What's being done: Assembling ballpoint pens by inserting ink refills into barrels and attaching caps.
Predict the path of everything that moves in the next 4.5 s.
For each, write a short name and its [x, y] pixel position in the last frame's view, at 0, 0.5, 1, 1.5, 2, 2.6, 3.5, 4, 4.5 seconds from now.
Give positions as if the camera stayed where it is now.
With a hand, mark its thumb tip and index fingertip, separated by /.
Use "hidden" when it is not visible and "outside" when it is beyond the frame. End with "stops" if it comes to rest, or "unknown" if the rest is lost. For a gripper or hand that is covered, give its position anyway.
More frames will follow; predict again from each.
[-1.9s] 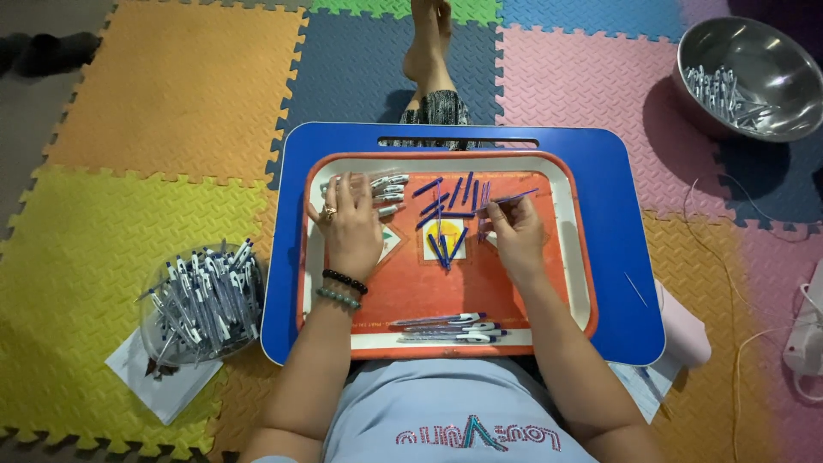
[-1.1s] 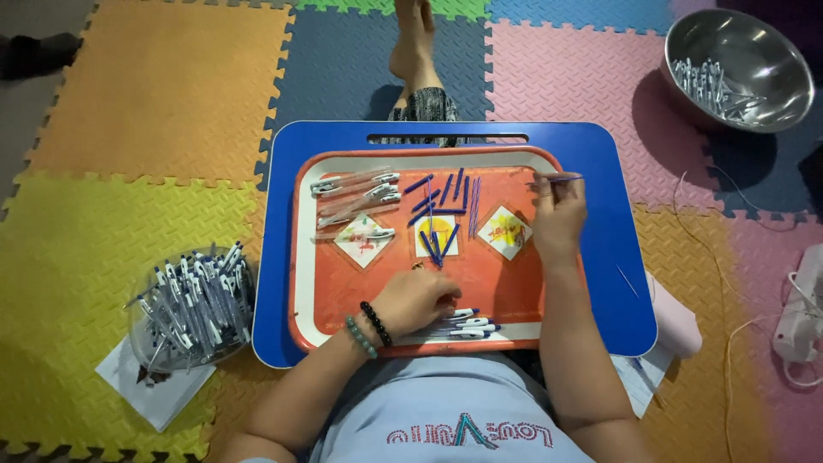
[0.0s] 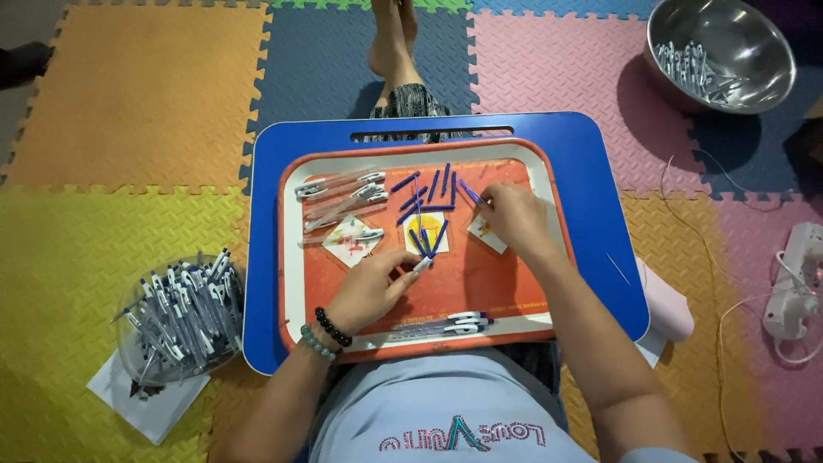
thin blue ink refill: hidden hidden [548, 165] [459, 227] [454, 237] [451, 228] hidden hidden hidden
thin blue ink refill: [476, 197] [504, 198] stops
clear pen with white clip: [410, 273] [408, 264] [415, 264] [414, 261] [416, 262] [413, 265] [424, 288] [417, 283] [419, 285]
left hand: [417, 272]/[423, 263] [414, 264]/[418, 252] [418, 249]/[417, 229] [412, 249]/[412, 220] [415, 251]/[411, 223] [413, 252]/[411, 225] [427, 279]/[435, 251] [421, 274]/[425, 237] [423, 271]/[427, 234]
right hand: [478, 205]/[483, 202] [510, 198]/[510, 195] [533, 171]/[540, 170] [423, 239]/[425, 233] [421, 248]/[431, 238] [428, 235]/[439, 208] [464, 187]/[460, 190] [448, 203]/[449, 209] [439, 215]/[437, 223]

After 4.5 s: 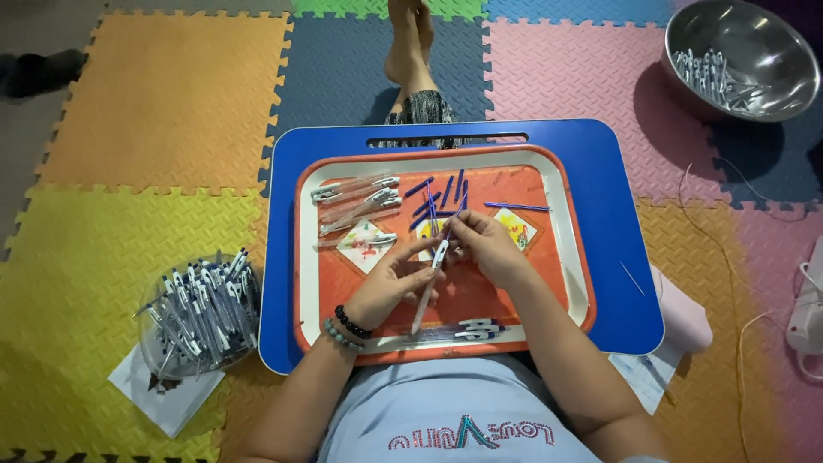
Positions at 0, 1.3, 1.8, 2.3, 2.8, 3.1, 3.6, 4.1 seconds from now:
thin blue ink refill: hidden [534, 167] [533, 176] [537, 183] [476, 225] [457, 250] [520, 196] [477, 216]
clear pen with white clip: [430, 286] [361, 221] [375, 221] [376, 215] [362, 216] stops
clear pen with white clip: [450, 325] [450, 325] [450, 325] [450, 325] [450, 325] [450, 325] [451, 320] [424, 235]
blue pen plunger with refill: [453, 224] [437, 234] [437, 234] [437, 234] hidden hidden hidden hidden
left hand: [435, 274]/[439, 237] [364, 230]/[333, 204] [388, 245]/[384, 204] [386, 229]/[372, 198] [460, 300]/[468, 291] [448, 303]/[464, 303] [454, 322]/[456, 318] [427, 242]/[424, 215]
right hand: [451, 219]/[449, 227] [528, 173]/[535, 169] [522, 182]/[532, 181] [523, 191]/[533, 190] [454, 245]/[444, 238] [446, 257]/[430, 262] [510, 199]/[492, 216] [444, 227]/[450, 221]

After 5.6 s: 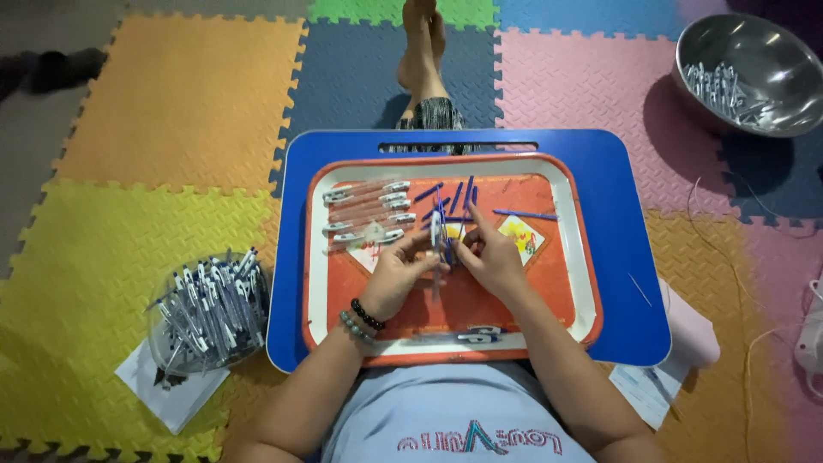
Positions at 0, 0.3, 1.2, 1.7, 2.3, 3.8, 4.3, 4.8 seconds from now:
thin blue ink refill: [471, 221] hidden hidden hidden hidden [529, 186] [515, 202] [535, 212]
clear pen with white clip: [436, 253] [449, 279] [439, 284] [438, 291] [420, 273] [367, 207] stops
clear pen with white clip: [460, 333] [460, 333] [460, 333] [460, 333] [460, 333] [460, 333] [462, 334] [451, 286]
blue pen plunger with refill: hidden [464, 241] [492, 236] [472, 225] [463, 234] [442, 241] stops
left hand: [440, 255]/[437, 232] [453, 279]/[456, 251] [443, 286]/[449, 240] [446, 281]/[452, 242] [434, 257]/[437, 258] [456, 331]/[463, 314] [468, 342]/[463, 341] [461, 292]/[465, 282]
right hand: [459, 244]/[469, 206] [465, 229]/[465, 239] [490, 212]/[491, 217] [471, 222]/[466, 227] [452, 253]/[455, 243] [507, 196]/[514, 194] [490, 213]/[486, 212] [491, 212]/[497, 212]

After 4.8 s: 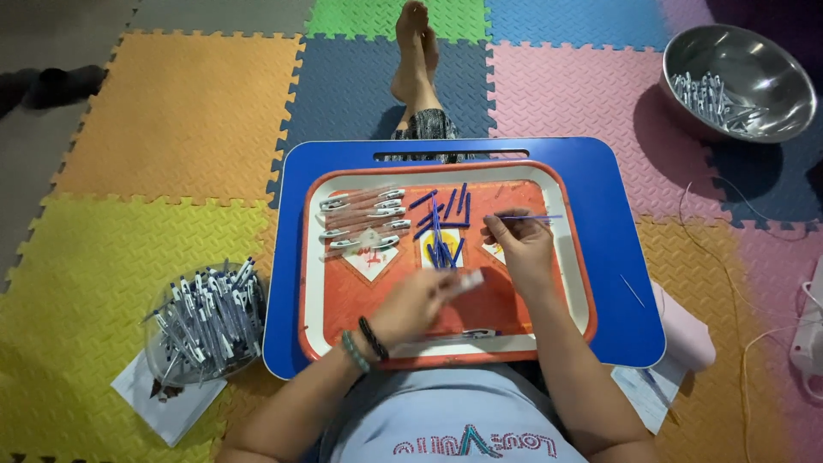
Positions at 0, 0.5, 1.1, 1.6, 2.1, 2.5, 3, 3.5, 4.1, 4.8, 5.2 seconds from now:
thin blue ink refill: [527, 217] [478, 249] [479, 256] [469, 262] [488, 234] hidden hidden hidden hidden hidden hidden
clear pen with white clip: [446, 291] [434, 266] [435, 266] [438, 267] [433, 265] [441, 282] [447, 300] [439, 302] [402, 257] [383, 228] hidden
blue pen plunger with refill: hidden hidden hidden hidden hidden [457, 247] [498, 226] [498, 228] [455, 251] stops
left hand: [457, 297]/[461, 288] [438, 258]/[442, 240] [439, 258]/[438, 241] [438, 259]/[435, 242] [432, 255]/[437, 240] [442, 269]/[451, 252] [451, 296]/[462, 277] [442, 295]/[458, 258] [415, 264]/[424, 240] [434, 236]/[453, 233] [439, 225]/[454, 221]
right hand: [485, 218]/[491, 217] [444, 252]/[449, 244] [442, 254]/[453, 251] [440, 254]/[444, 253] [464, 248]/[475, 212] [473, 224]/[464, 225] [520, 203]/[512, 208] [530, 202]/[521, 203] [468, 240]/[464, 230] [468, 257]/[467, 238] [531, 243]/[534, 214]

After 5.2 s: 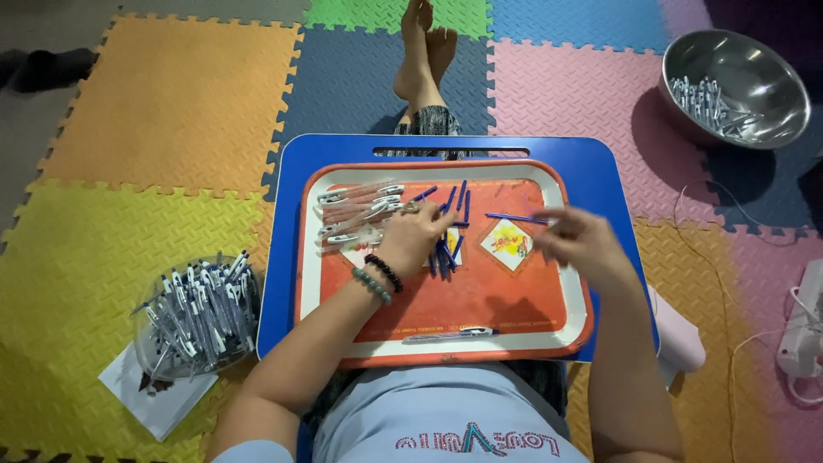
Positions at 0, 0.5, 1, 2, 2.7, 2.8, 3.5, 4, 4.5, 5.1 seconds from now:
thin blue ink refill: hidden hidden [571, 164] [550, 184] [530, 200] [530, 200] [477, 249] [476, 253] [477, 241] hidden
clear pen with white clip: [451, 334] [451, 334] [451, 334] [451, 334] [452, 337] [448, 332] [436, 264] [436, 264] [428, 259] [446, 285]
left hand: [437, 223]/[452, 219] [394, 211]/[392, 203] [404, 219]/[403, 193] [410, 239]/[408, 190] [452, 347]/[452, 333] [450, 344]/[454, 331] [443, 262]/[440, 234] [442, 262]/[436, 239] [435, 252]/[431, 230] [449, 286]/[453, 261]
right hand: [530, 243]/[533, 215] [552, 170]/[558, 167] [567, 164]/[566, 161] [540, 185]/[537, 190] [507, 210]/[507, 211] [504, 209]/[503, 213] [444, 252]/[448, 243] [441, 255]/[447, 246] [452, 242]/[472, 205] [463, 232]/[464, 240]

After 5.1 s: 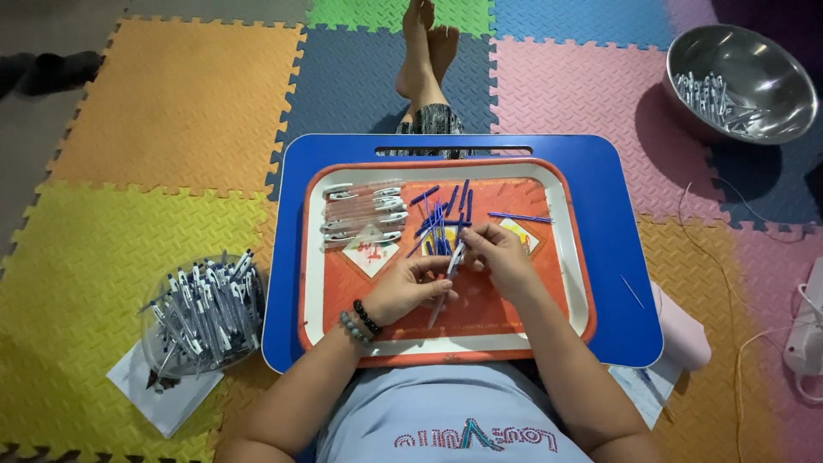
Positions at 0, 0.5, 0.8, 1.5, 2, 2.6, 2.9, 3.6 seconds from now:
thin blue ink refill: hidden hidden hidden hidden hidden [549, 192] [563, 185] [586, 173]
clear pen with white clip: [447, 283] [436, 287] [425, 274] [419, 280] [423, 285] [363, 200] [365, 186] [365, 186]
blue pen plunger with refill: [463, 235] [483, 237] [456, 244] [457, 238] [461, 231] [448, 249] stops
left hand: [451, 285]/[455, 259] [442, 284]/[450, 258] [434, 261]/[440, 248] [428, 264]/[434, 260] [434, 271]/[438, 265] [364, 199]/[365, 194] [337, 198]/[342, 181] [227, 296]/[178, 299]
right hand: [465, 230]/[465, 238] [490, 217]/[487, 223] [468, 230]/[454, 233] [461, 235]/[445, 236] [456, 240]/[449, 242] [534, 188]/[544, 185] [547, 186]/[553, 186] [556, 185]/[560, 189]

